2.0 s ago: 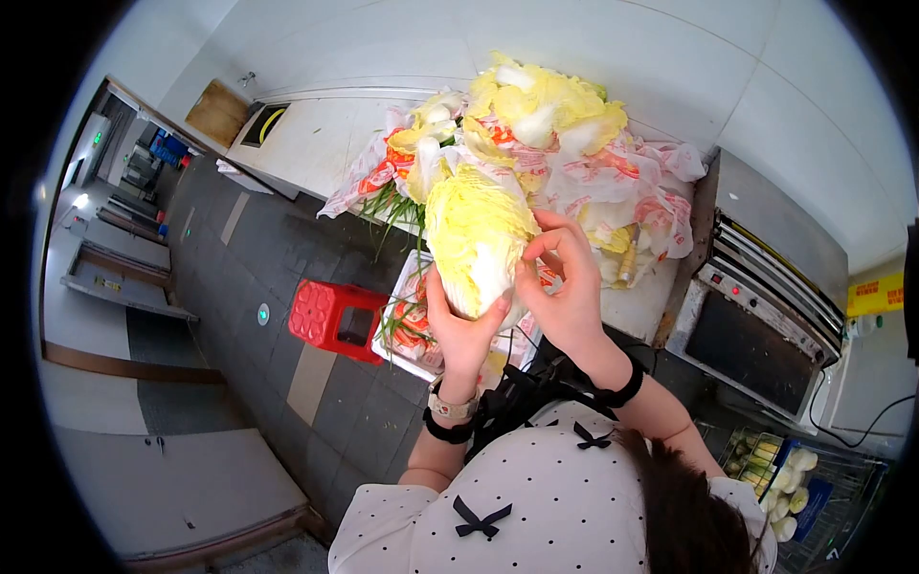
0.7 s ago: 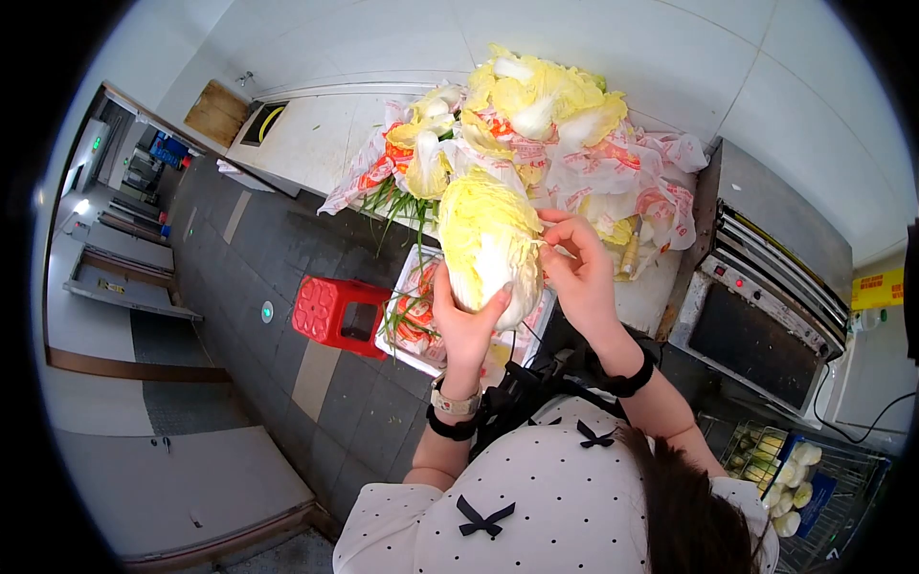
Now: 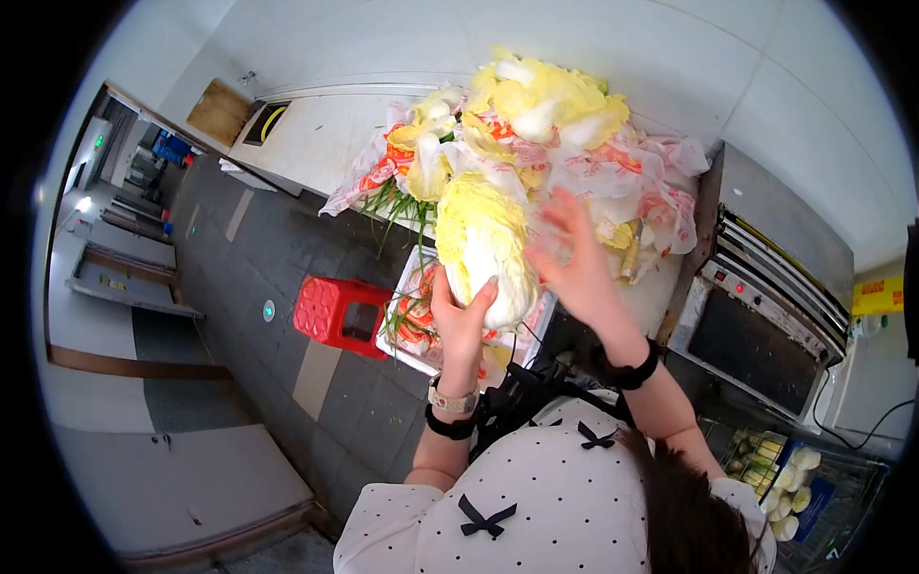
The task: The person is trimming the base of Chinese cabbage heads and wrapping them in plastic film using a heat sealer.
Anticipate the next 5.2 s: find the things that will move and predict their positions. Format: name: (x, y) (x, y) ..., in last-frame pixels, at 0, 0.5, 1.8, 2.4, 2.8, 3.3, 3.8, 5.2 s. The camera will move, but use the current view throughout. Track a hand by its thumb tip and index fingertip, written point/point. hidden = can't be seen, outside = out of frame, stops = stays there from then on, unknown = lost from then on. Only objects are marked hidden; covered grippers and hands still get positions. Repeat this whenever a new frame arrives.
Chinese cabbage head: (485, 250) (491, 248) (493, 257) (491, 251) (475, 264) (469, 268) (488, 266) (489, 238)
left hand: (493, 281)/(466, 251) (504, 282)/(466, 252) (489, 278)/(472, 253) (504, 286)/(468, 258) (493, 296)/(455, 270) (458, 295)/(444, 269) (468, 291)/(464, 262) (472, 260)/(482, 237)
right hand: (530, 242)/(558, 197) (523, 254)/(543, 224) (548, 268)/(539, 240) (525, 280)/(525, 264) (510, 294)/(512, 282) (561, 286)/(565, 279) (522, 311)/(537, 250) (537, 291)/(539, 234)

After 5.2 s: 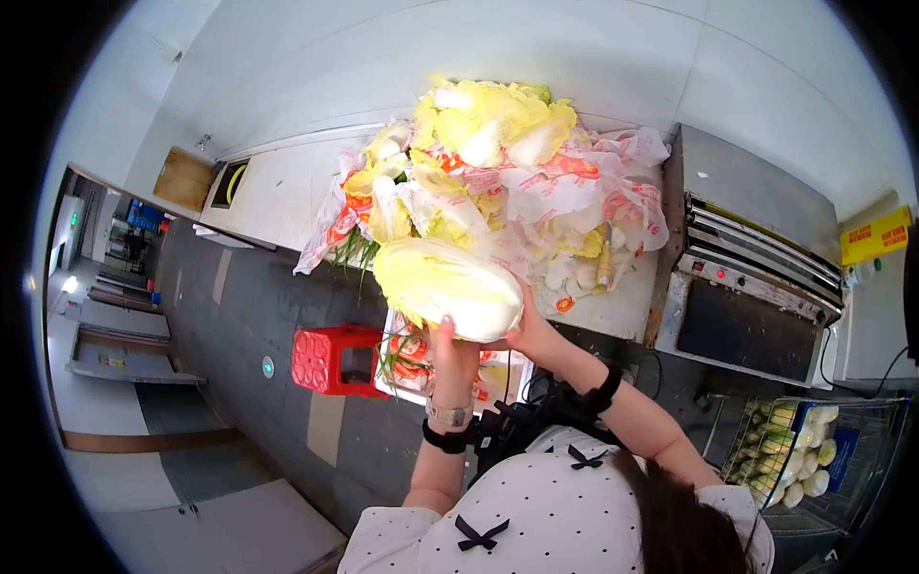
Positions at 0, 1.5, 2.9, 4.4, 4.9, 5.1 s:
Chinese cabbage head: (448, 288) (491, 324) (556, 309) (549, 305) (526, 307) (508, 303)
wooden-handled knife: (606, 254) (620, 237) (586, 316) (577, 302) (581, 294) (587, 287)
left hand: (435, 315)/(444, 284) (488, 356)/(469, 306) (550, 332)/(547, 281) (545, 325)/(542, 279) (527, 330)/(522, 291) (503, 316)/(501, 291)
right hand: (501, 338)/(498, 273) (607, 257)/(630, 238) (592, 347)/(606, 350) (578, 335)/(595, 337) (584, 323)/(590, 335) (594, 317)/(586, 334)

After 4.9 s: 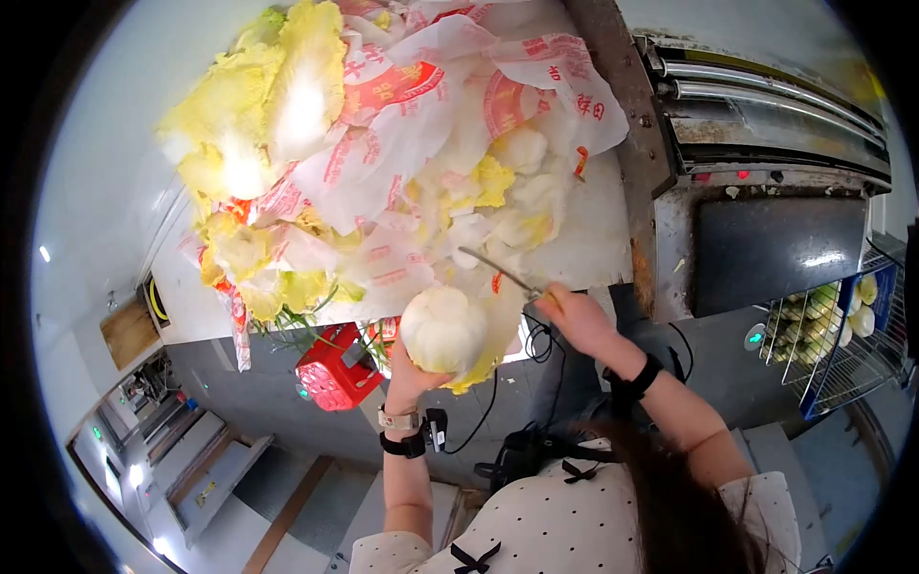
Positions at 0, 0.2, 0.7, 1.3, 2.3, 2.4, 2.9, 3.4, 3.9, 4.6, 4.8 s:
Chinese cabbage head: (444, 333) (418, 347) (418, 350) (486, 337) (361, 440) (356, 457) (314, 449) (360, 512) (392, 480) (395, 460) (395, 459)
wooden-handled knife: (511, 278) (515, 267) (508, 262) (487, 258) (532, 174) stops
loose cabbage leaf: (485, 359) (501, 337) (501, 337) (534, 365) (427, 446) (420, 472) (420, 569) (419, 405) (419, 384) (407, 388) (426, 389)
cabbage base slice: hidden hidden hidden hidden hidden hidden outside (393, 265) (387, 235) (368, 208) (404, 123)
left hand: (459, 373)/(429, 306) (416, 388)/(406, 321) (400, 374)/(418, 336) (468, 354)/(472, 313) (336, 453)/(375, 403) (335, 472)/(380, 414) (300, 482)/(307, 407) (336, 546)/(337, 461) (352, 514)/(362, 440) (370, 498)/(382, 436) (372, 494)/(381, 436)
right hand: (537, 302)/(554, 304) (548, 290)/(547, 312) (538, 286)/(528, 291) (517, 286)/(510, 266) (431, 390)/(403, 358) (397, 449)/(364, 397) outside/(372, 533) (410, 310)/(378, 292) (397, 293)/(391, 244) (375, 251)/(370, 226) (406, 179)/(408, 161)

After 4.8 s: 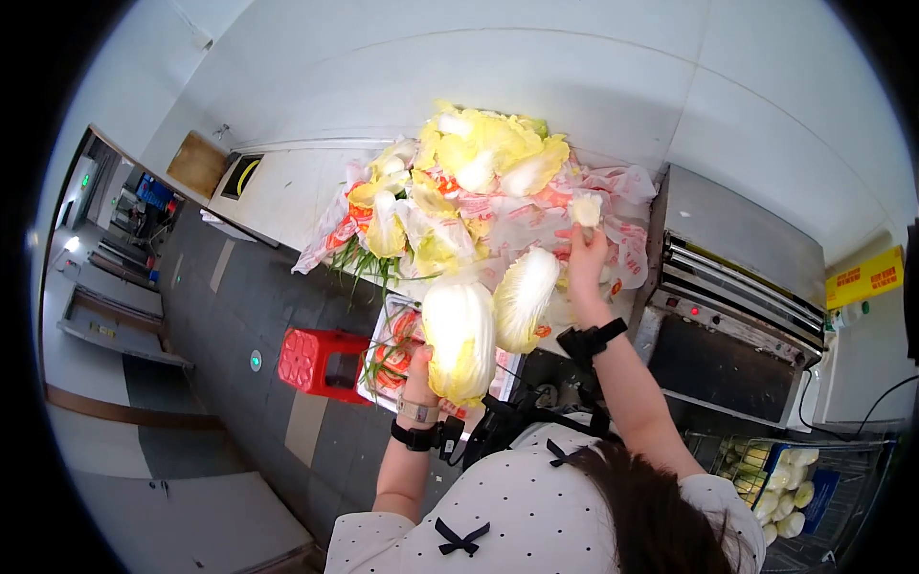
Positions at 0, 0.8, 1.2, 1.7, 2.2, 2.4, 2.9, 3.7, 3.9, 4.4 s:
Chinese cabbage head: (459, 339) (464, 308) (454, 323) (530, 423) (618, 459) (631, 427) (656, 380) (658, 354) (646, 355) (636, 366)
loose cabbage leaf: (526, 298) (572, 267) (678, 335) (714, 396) (710, 474) (710, 461) (691, 416) (682, 387) (669, 370) (671, 364)
left hand: (428, 345)/(456, 327) (428, 296)/(487, 269) (460, 314)/(506, 277) (500, 405)/(579, 376) (585, 489)/(622, 384) (612, 490)/(625, 362) (648, 421)/(615, 315) (652, 383)/(601, 315) (641, 378)/(602, 310) (603, 367)/(613, 343)
right hand: (576, 224)/(575, 223) (607, 242)/(581, 234) (698, 266)/(674, 287) (740, 316)/(706, 336) (744, 462)/(683, 398) (738, 462)/(698, 380) (713, 387)/(717, 320) (671, 372)/(709, 306) (673, 338)/(686, 286) (691, 303)/(640, 296)

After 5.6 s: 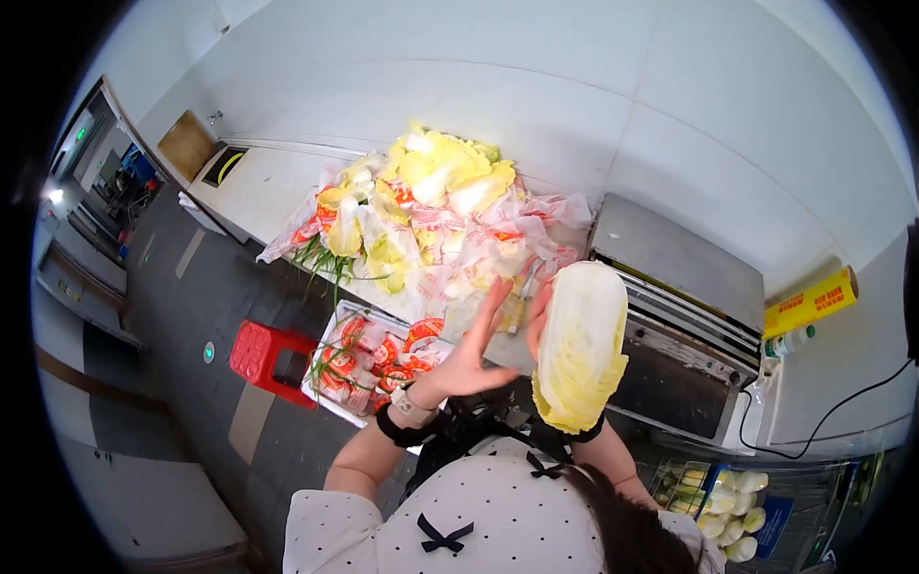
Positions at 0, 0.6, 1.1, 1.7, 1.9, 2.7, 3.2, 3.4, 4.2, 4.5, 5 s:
Chinese cabbage head: (580, 346) (559, 334) (518, 309) (562, 303) (552, 315) (506, 319) (490, 315) (473, 315) (429, 322) (416, 308) (427, 335)
wooden-handled knife: (523, 287) (523, 287) (523, 287) (523, 287) (523, 287) (523, 287) (523, 287) (523, 287) (523, 287) (521, 281) (455, 296)
loose cabbage leaf: hidden (585, 356) (624, 350) (607, 307) hidden hidden hidden hidden hidden hidden hidden
left hand: (522, 373)/(499, 279) (531, 338)/(547, 309) (489, 338)/(507, 279) (510, 355)/(506, 278) (501, 330)/(461, 249) (482, 352)/(481, 286) (468, 317)/(455, 269) (455, 328)/(446, 269) (422, 322)/(420, 302) (411, 312)/(412, 288) (426, 337)/(427, 314)
right hand: (595, 305)/(563, 278) (611, 301)/(583, 269) (671, 312)/(666, 264) (573, 296)/(627, 263) (584, 316)/(622, 271) (496, 338)/(555, 276) (512, 315)/(544, 273) (503, 313)/(523, 279) (453, 308)/(463, 288) (509, 306)/(524, 291) (477, 327)/(478, 313)

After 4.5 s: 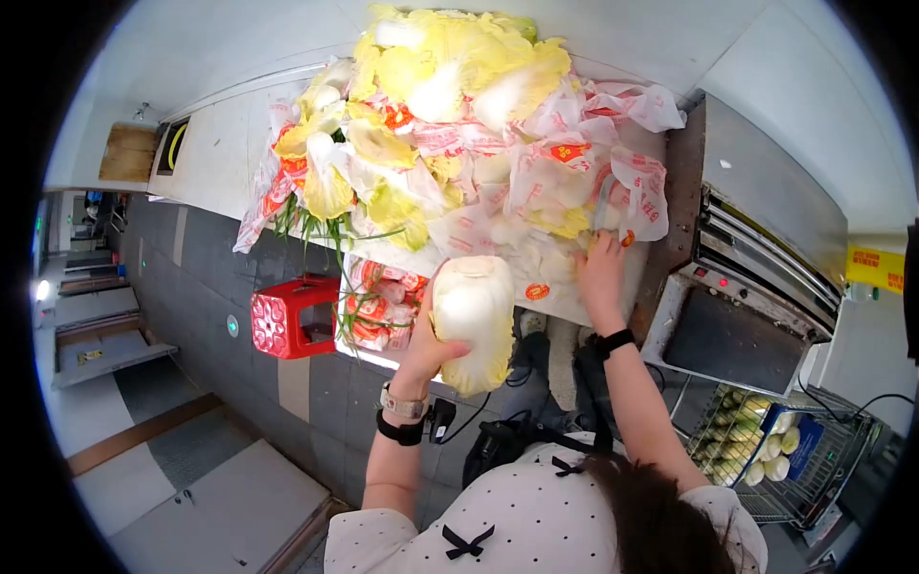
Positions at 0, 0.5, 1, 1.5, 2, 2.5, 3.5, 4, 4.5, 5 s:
Chinese cabbage head: (472, 323) (484, 320) (481, 317) (478, 329) (472, 319) (485, 313) (582, 368) (685, 422) (759, 481) (850, 280)
wooden-handled knife: (599, 218) (522, 276) (516, 280) (510, 283) (578, 228) (616, 211) hidden hidden hidden hidden
left hand: (472, 345)/(453, 277) (486, 329)/(474, 280) (481, 328)/(470, 277) (476, 340)/(463, 290) (458, 346)/(461, 279) (479, 333)/(466, 276) (588, 372)/(579, 288) (684, 418)/(689, 396) (774, 474)/(774, 439) (867, 244)/(856, 204)
right hand: (584, 252)/(602, 231) (560, 315)/(556, 292) (549, 313)/(552, 295) (545, 315)/(550, 297) (594, 277)/(603, 253) (530, 305)/(545, 251) (622, 341)/(637, 297) (760, 484)/(811, 422) (771, 487)/(792, 452) (857, 317)/(864, 253)

